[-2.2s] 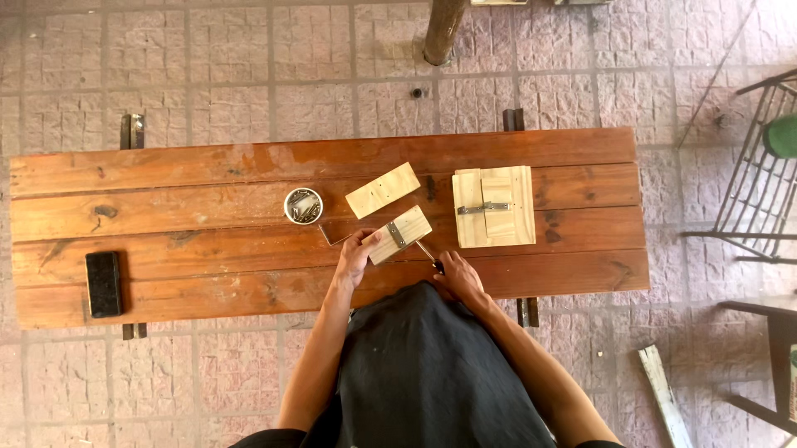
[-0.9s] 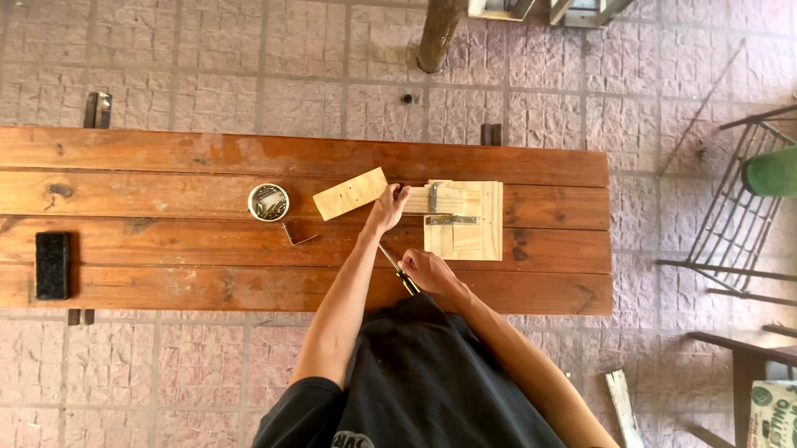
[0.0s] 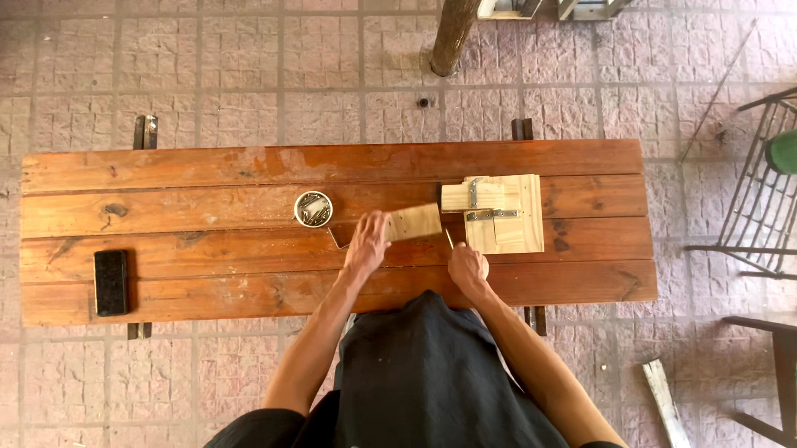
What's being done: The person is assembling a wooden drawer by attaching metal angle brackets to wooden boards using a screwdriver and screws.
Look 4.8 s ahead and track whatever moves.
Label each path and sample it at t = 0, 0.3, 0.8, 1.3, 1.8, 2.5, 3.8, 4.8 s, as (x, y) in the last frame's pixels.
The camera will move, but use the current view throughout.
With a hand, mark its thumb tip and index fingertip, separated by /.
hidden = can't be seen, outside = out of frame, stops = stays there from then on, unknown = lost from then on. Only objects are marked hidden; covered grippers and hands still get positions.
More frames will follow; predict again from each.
wooden board with drilled holes: (408, 224) (405, 251) (400, 252) stops
metal angle bracket: (339, 245) (339, 245) (339, 245) (336, 243) (406, 246) (403, 247) stops
left hand: (388, 242)/(389, 215) (387, 269)/(389, 247) (387, 272)/(379, 241) (339, 249)/(340, 246) (404, 261)/(404, 257) (389, 243)/(395, 232) (401, 242)/(407, 236) (400, 243)/(407, 236)
right hand: (456, 260)/(461, 259) (456, 253)/(460, 251) (419, 263)/(423, 257) (413, 271)/(416, 269) (410, 250)/(413, 242) (407, 255)/(407, 253) stops

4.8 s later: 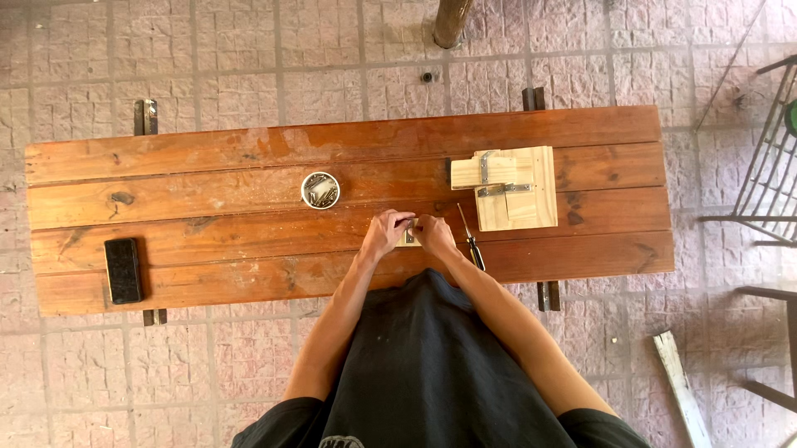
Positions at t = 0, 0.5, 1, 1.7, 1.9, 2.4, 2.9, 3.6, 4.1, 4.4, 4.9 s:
black and yellow screwdriver: (470, 238) (470, 238) (470, 238) (470, 238) (470, 238) (470, 238) (470, 233) (449, 227) (430, 235) (426, 235) (418, 239)
small dark screw: hidden hidden hidden hidden hidden (329, 191) (407, 234) (410, 236) (410, 236) (411, 237) hidden
left hand: (410, 222)/(417, 214) (410, 222)/(415, 209) (370, 226)/(371, 215) (309, 199)/(313, 189) (311, 196)/(315, 192) (335, 194)/(335, 192) (407, 236)/(409, 230) (410, 238)/(413, 233) stops
right hand: (411, 231)/(416, 231) (412, 232)/(418, 232) (400, 242)/(410, 248) (360, 250)/(371, 261) (362, 249)/(373, 260) (390, 249)/(396, 260) (461, 251)/(475, 238) (457, 238)/(456, 226) (437, 244)/(438, 235) (433, 244)/(431, 231) (418, 248)/(411, 235)

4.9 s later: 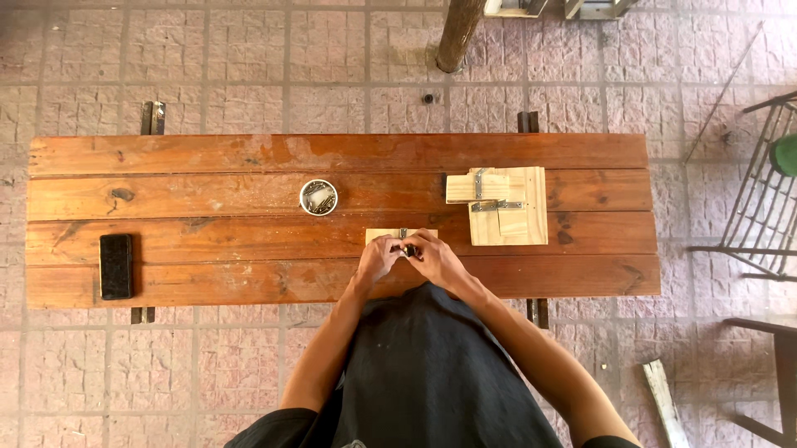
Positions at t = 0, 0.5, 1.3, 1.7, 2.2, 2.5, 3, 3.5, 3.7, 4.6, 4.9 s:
left hand: (403, 252)/(404, 248) (405, 233)/(406, 229) (415, 235)/(419, 229) (422, 245)/(418, 230) (409, 240)/(406, 231) (409, 231)/(409, 236) (419, 245)/(408, 235) (397, 230)/(406, 221) (405, 238)/(400, 228) (410, 240)/(404, 230) (410, 246)/(411, 233)

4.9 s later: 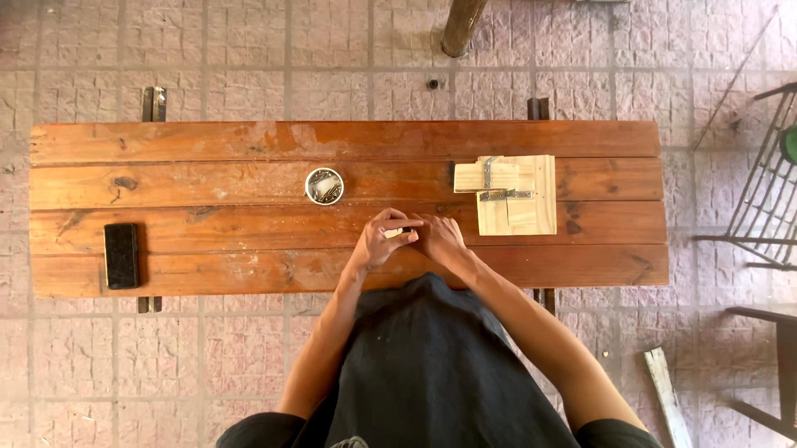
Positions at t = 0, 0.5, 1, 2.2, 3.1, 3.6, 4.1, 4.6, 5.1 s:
metal angle bracket: hidden hidden (412, 231) (393, 218) stops
black and yellow screwdriver: hidden (411, 233) (427, 237) (442, 233) (440, 232) (434, 227) (432, 230) stops
left hand: (419, 238)/(419, 225) (410, 226)/(421, 219) (397, 259)/(396, 216) (395, 220)/(379, 222) (400, 223)/(387, 221) stops
right hand: (411, 240)/(415, 233) (408, 244)/(409, 221) (425, 241)/(421, 233) (448, 245)/(451, 237) (444, 240)/(447, 236) (437, 232)/(438, 227) (437, 234)/(438, 233) (432, 242)/(437, 241) (430, 242)/(432, 237)

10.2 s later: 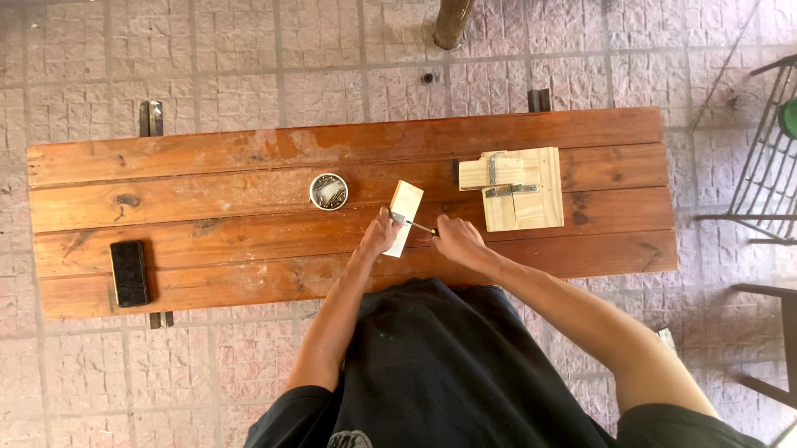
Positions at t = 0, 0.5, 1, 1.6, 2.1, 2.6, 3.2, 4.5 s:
right hand: (432, 242)/(443, 236) (435, 226)/(436, 240) (437, 239)/(439, 238) (432, 231)/(434, 243) (438, 238)/(436, 236) (432, 230)/(435, 240) (443, 235)/(442, 232) (442, 242)/(448, 243)

